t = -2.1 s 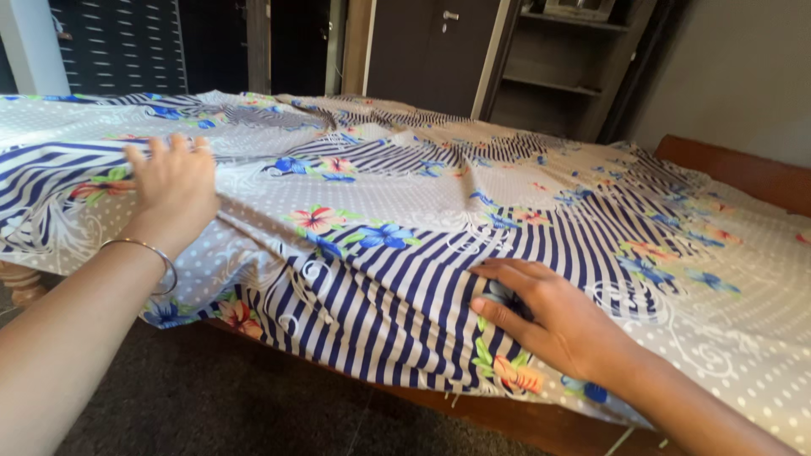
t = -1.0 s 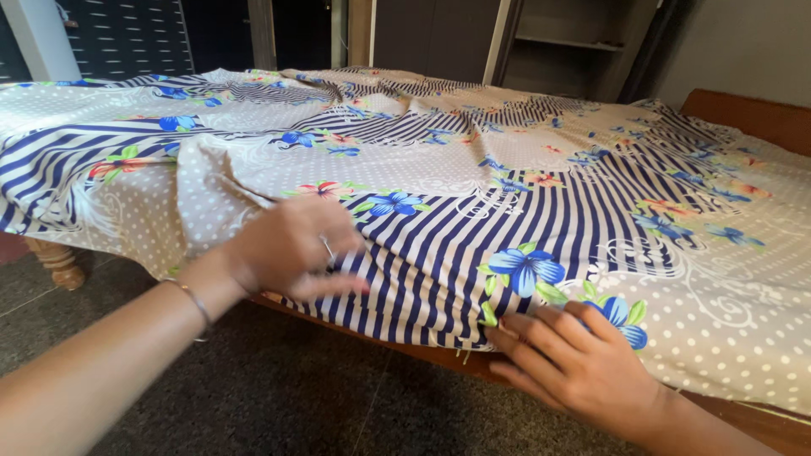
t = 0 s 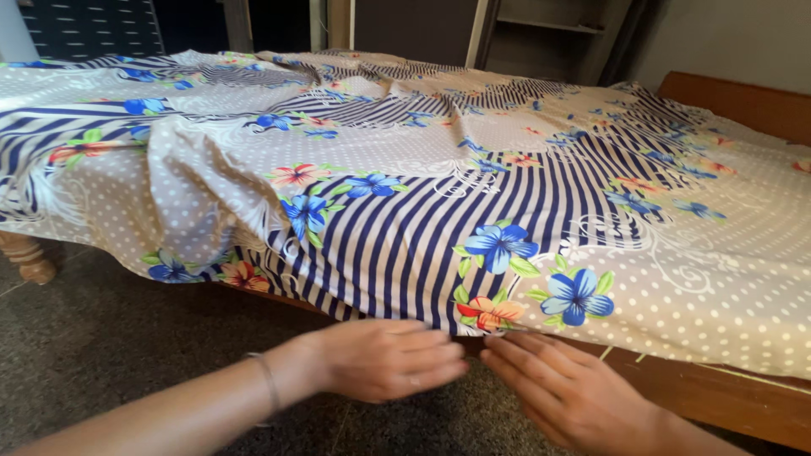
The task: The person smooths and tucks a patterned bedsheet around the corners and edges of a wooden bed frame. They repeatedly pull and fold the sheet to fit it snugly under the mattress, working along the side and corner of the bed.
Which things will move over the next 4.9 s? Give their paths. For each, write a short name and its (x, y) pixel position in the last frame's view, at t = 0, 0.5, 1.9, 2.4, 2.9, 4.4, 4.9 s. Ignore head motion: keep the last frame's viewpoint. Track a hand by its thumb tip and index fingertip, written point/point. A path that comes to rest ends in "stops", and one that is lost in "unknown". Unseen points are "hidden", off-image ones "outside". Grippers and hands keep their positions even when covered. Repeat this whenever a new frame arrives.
floral striped bedsheet: (418, 184) (456, 192) (428, 183) (413, 183) (429, 183) (352, 171) (380, 160)
left hand: (427, 378)/(461, 361) (494, 368)/(517, 330) (399, 317)/(411, 289) (371, 296)/(379, 280) (361, 288)/(381, 269) (300, 281)/(302, 271) (298, 268)/(281, 280)
right hand: (525, 404)/(493, 352) (546, 397)/(534, 316) (402, 393)/(389, 309) (423, 388)/(410, 330) (400, 363)/(413, 297) (292, 327)/(314, 265) (358, 324)/(356, 301)

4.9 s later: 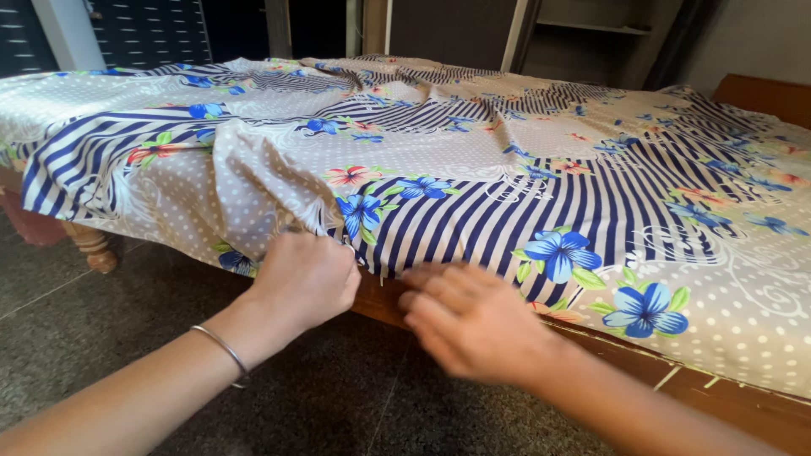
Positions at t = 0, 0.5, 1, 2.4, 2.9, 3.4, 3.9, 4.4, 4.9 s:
floral striped bedsheet: (431, 171) (441, 174) (459, 173) (353, 164) (333, 177) (338, 176) (358, 169) (371, 167) (370, 167)
left hand: (352, 269)/(335, 280) (399, 191)/(373, 170) (366, 175)/(363, 175) (260, 253)/(269, 248) (302, 310)/(318, 285) (304, 298)/(314, 259) (286, 261)/(298, 238) (274, 263)/(272, 233) (270, 291)/(288, 271)
right hand: (411, 320)/(410, 299) (482, 196)/(485, 181) (424, 204)/(403, 194) (393, 218)/(396, 194) (358, 318)/(337, 278) (371, 328)/(360, 280) (327, 295)/(351, 243) (348, 323)/(359, 293) (327, 318)/(384, 261)

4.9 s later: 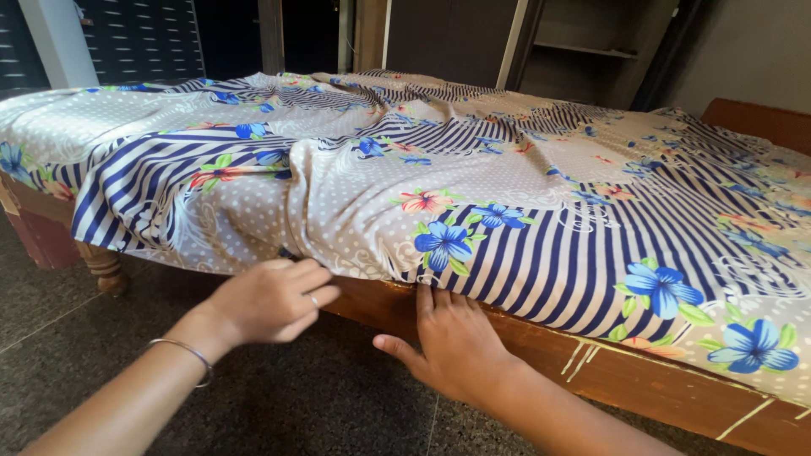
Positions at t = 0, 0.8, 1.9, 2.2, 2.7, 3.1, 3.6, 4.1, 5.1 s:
floral striped bedsheet: (418, 184) (478, 179) (377, 168) (351, 158) (356, 181) (359, 170) (367, 168) (325, 168) (297, 163)
left hand: (311, 313)/(329, 291) (414, 189)/(389, 178) (315, 170)/(297, 154) (253, 144)/(225, 130) (113, 133)/(110, 110) (131, 133)/(83, 115) (116, 157)/(105, 176) (38, 141)/(23, 165) (29, 166)/(22, 162)
right hand: (380, 343)/(431, 280) (498, 195)/(506, 190) (425, 194)/(440, 199) (316, 168)/(346, 164) (345, 157)/(364, 151) (344, 186)/(370, 174) (270, 206)/(291, 169) (275, 181)/(299, 164) (255, 171)/(286, 167)

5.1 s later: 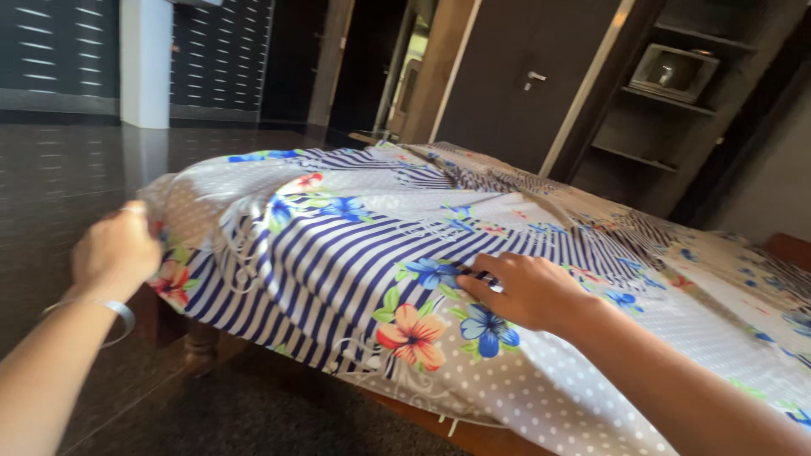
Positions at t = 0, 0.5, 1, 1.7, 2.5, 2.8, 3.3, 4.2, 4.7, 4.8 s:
floral striped bedsheet: (482, 266) (470, 248) (455, 224) (421, 214) (429, 232) (424, 227) (427, 245) (427, 255) (443, 249) (447, 254)
left hand: (146, 222)/(135, 215) (232, 184)/(198, 179) (216, 138)/(215, 129) (249, 129)/(241, 161) (252, 131)/(250, 134) (248, 135)/(248, 135) (386, 355)/(393, 341) (394, 374)/(398, 374) (378, 374)/(398, 353) (358, 356)/(389, 346)
right hand: (463, 283)/(476, 272) (427, 235)/(431, 216) (406, 209)/(409, 199) (412, 211)/(411, 197) (412, 218)/(420, 220) (378, 214)/(392, 211) (368, 403)/(370, 384) (467, 425)/(475, 384) (402, 389)/(440, 389) (410, 409)/(439, 381)

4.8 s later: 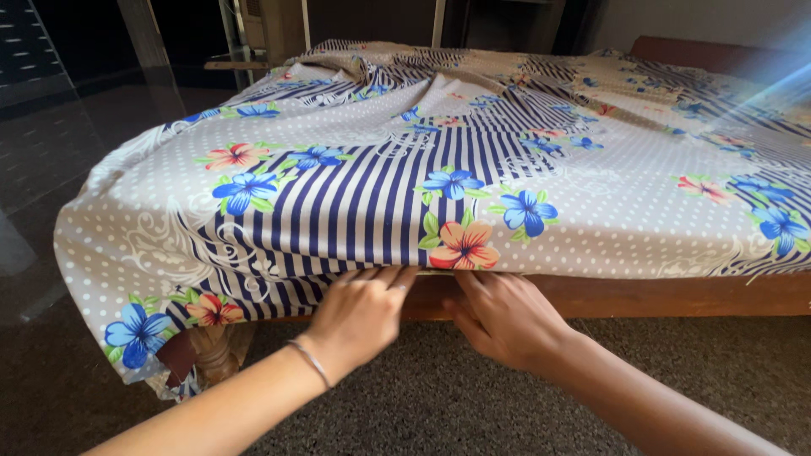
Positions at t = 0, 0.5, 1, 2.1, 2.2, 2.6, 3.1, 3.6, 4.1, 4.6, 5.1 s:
floral striped bedsheet: (437, 165) (432, 160) (408, 166) (422, 155) (430, 154) (417, 160) (397, 153) (460, 148) (467, 153) (428, 147) (320, 144)
left hand: (390, 286)/(412, 267) (310, 286)/(311, 277) (231, 279)/(222, 278) (254, 298)/(253, 263) (228, 284)/(248, 256) (224, 285)/(235, 261) (199, 154)/(203, 130) (207, 132)/(176, 120) (202, 136)/(170, 126) (193, 121)/(188, 119) (193, 124)/(192, 130)
right hand: (456, 307)/(466, 276) (465, 327)/(466, 263) (405, 340)/(390, 284) (527, 269)/(514, 233) (513, 295)/(494, 261) (473, 317)/(453, 279) (400, 162)/(404, 143) (376, 155)/(393, 137) (373, 161)/(385, 139) (371, 164)/(395, 144) (163, 140)/(228, 117)

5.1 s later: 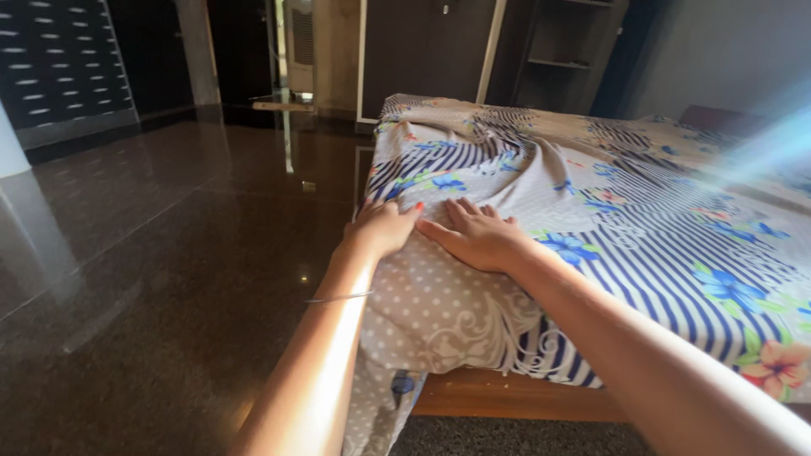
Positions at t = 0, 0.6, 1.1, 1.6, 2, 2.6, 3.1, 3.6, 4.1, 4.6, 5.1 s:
floral striped bedsheet: (570, 234) (561, 222) (576, 231) (620, 224) (624, 226) (599, 217) (609, 225) (600, 213) (615, 232) (630, 239) (632, 245)
sheet-covered mattress: (570, 241) (570, 241) (535, 223) (561, 221) (572, 217) (570, 220) (577, 217) (589, 221) (600, 239) (628, 250) (644, 261)
left hand: (420, 206)/(394, 206) (393, 233)/(394, 216) (398, 220)/(399, 205) (443, 260)/(456, 233) (459, 205)/(470, 211) (464, 205)/(485, 201) (465, 213)/(485, 206) (457, 209)/(476, 201) (442, 246)/(443, 233) (444, 279)/(422, 239) (385, 298)/(363, 246)
right hand: (422, 228)/(452, 199) (449, 340)/(417, 232) (470, 274)/(466, 206) (489, 229)/(497, 160) (496, 214)/(502, 150) (476, 280)/(496, 253) (436, 307)/(423, 285) (457, 265)/(462, 245) (507, 355)/(488, 303) (521, 383)/(520, 327) (601, 421)/(580, 387)

